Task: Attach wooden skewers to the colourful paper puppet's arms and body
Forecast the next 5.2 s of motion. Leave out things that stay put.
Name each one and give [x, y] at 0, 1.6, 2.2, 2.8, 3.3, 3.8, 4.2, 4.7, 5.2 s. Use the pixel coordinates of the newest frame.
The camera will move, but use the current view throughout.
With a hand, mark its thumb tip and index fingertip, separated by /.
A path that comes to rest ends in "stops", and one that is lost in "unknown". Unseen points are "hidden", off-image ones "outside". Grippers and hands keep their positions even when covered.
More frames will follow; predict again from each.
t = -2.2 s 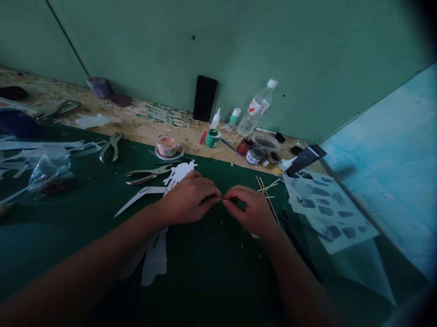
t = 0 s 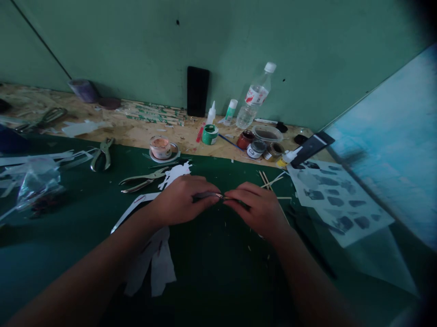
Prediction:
white paper puppet: [163, 227] [162, 227] [160, 225] [163, 218] stops
wooden skewer with wire loop: [280, 198] [279, 200] [267, 220] [258, 236] stops
wooden skewer: [264, 180] [264, 180] [264, 180] [273, 198] [281, 207] [306, 247] [281, 256] [269, 222] [257, 232]
left hand: [217, 198]/[221, 195] [214, 201]/[217, 195] [139, 247]/[145, 218] [142, 292]/[154, 267] [137, 306]/[151, 277] [134, 307]/[148, 269] [138, 303]/[150, 269] [143, 300]/[151, 268] [144, 297]/[152, 267]
right hand: [226, 203]/[224, 196] [227, 200]/[224, 198] [222, 216]/[221, 217] [285, 213]/[284, 213] [278, 215]/[282, 205] [318, 248]/[313, 247] [292, 261]/[285, 250] [284, 219]/[278, 217] [280, 222]/[271, 219]

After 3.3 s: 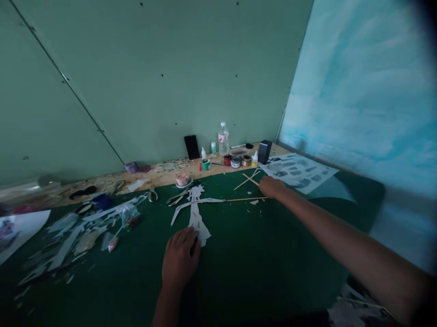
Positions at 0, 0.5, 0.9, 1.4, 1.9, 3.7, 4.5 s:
white paper puppet: [195, 213] [195, 213] [195, 213] [195, 213] [195, 213] [195, 213] [198, 227]
wooden skewer: [253, 182] [263, 188] [255, 196] [248, 188] [246, 197] [244, 191] [244, 191]
wooden skewer: [245, 181] [245, 181] [245, 181] [245, 181] [245, 181] hidden [152, 255]
left hand: [197, 242]/[199, 232] [196, 241]/[197, 227] [197, 242]/[197, 231] [199, 242]/[198, 232] [199, 242]/[198, 233] [196, 242]/[197, 231] [156, 232]/[156, 230]
right hand: [258, 189]/[260, 184] [276, 191]/[278, 194] [269, 204]/[267, 204] [260, 189]/[258, 190] [261, 192]/[257, 194] unknown

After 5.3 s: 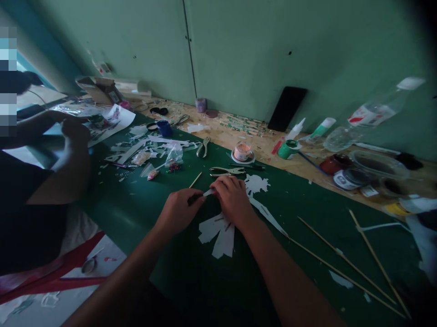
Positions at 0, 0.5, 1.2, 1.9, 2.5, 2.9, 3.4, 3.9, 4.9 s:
metal punch pliers: [229, 172] [229, 172] [203, 162] [192, 206] [189, 204] [190, 203] [194, 201] stops
left hand: [204, 197]/[205, 196] [207, 177]/[208, 173] [197, 171]/[200, 171] [192, 196]/[192, 217] [193, 193]/[190, 214] [193, 193]/[189, 216] stops

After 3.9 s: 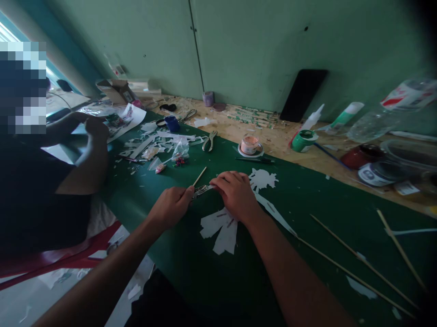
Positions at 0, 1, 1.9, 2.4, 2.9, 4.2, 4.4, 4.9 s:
white paper puppet: [229, 220] [228, 219] [229, 219] [229, 219] [240, 205] [260, 219] [262, 219] [249, 228]
metal punch pliers: [197, 193] [197, 193] [197, 193] [197, 193] [195, 185] [215, 201] [214, 199] [192, 186]
left hand: [195, 186]/[188, 208] [195, 187]/[189, 208] [196, 187]/[187, 209] [195, 186]/[185, 208] [196, 177]/[186, 198] [212, 192]/[206, 212] [212, 191]/[206, 211] [168, 174]/[168, 188]
right hand: [216, 186]/[210, 184] [216, 187]/[211, 185] [216, 187]/[211, 186] [216, 187]/[211, 186] [186, 198]/[188, 215] [200, 194]/[197, 194] [201, 192]/[197, 193] [175, 209]/[175, 204]

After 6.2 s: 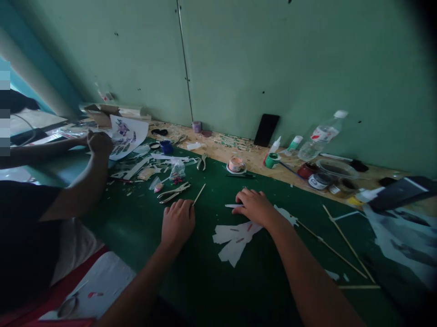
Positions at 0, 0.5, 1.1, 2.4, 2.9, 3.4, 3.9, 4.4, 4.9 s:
white paper puppet: [246, 231] [247, 231] [249, 231] [242, 229] [237, 220] [238, 222] [238, 221] [238, 219] [239, 214]
left hand: [193, 206]/[195, 204] [203, 206]/[200, 199] [242, 258]/[243, 244] [229, 192]/[226, 193] [230, 192]/[227, 191] [231, 193]/[229, 192] [232, 194]/[229, 193] [234, 194]/[232, 197] [236, 182]/[236, 189]
right hand: [234, 207]/[238, 204] [237, 198]/[240, 197] [288, 283]/[293, 264] [235, 186]/[233, 188] [242, 185]/[241, 187] [241, 187]/[239, 188] [242, 186]/[241, 188] [242, 186]/[241, 187] [239, 185]/[235, 185]

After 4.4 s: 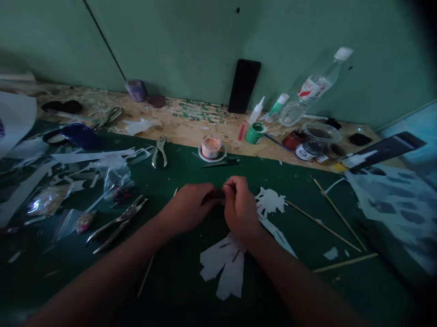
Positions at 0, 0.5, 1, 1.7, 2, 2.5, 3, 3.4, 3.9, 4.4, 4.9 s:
left hand: [219, 201]/[215, 202] [219, 186]/[220, 193] [218, 184]/[216, 193] [214, 185]/[215, 185] [215, 186]/[213, 189] [214, 188]/[212, 191] [216, 187]/[213, 192] [216, 187]/[212, 185] [218, 188]/[217, 197] [217, 192]/[216, 196] [213, 191]/[215, 192]
right hand: [227, 187]/[226, 187] [225, 190]/[218, 191] [221, 193]/[217, 191] [221, 193]/[221, 188] [220, 194]/[220, 189] [221, 196]/[219, 190] [220, 196]/[218, 192] [219, 198]/[216, 191] [220, 197]/[218, 188] [223, 195]/[218, 188] [219, 197]/[219, 187]

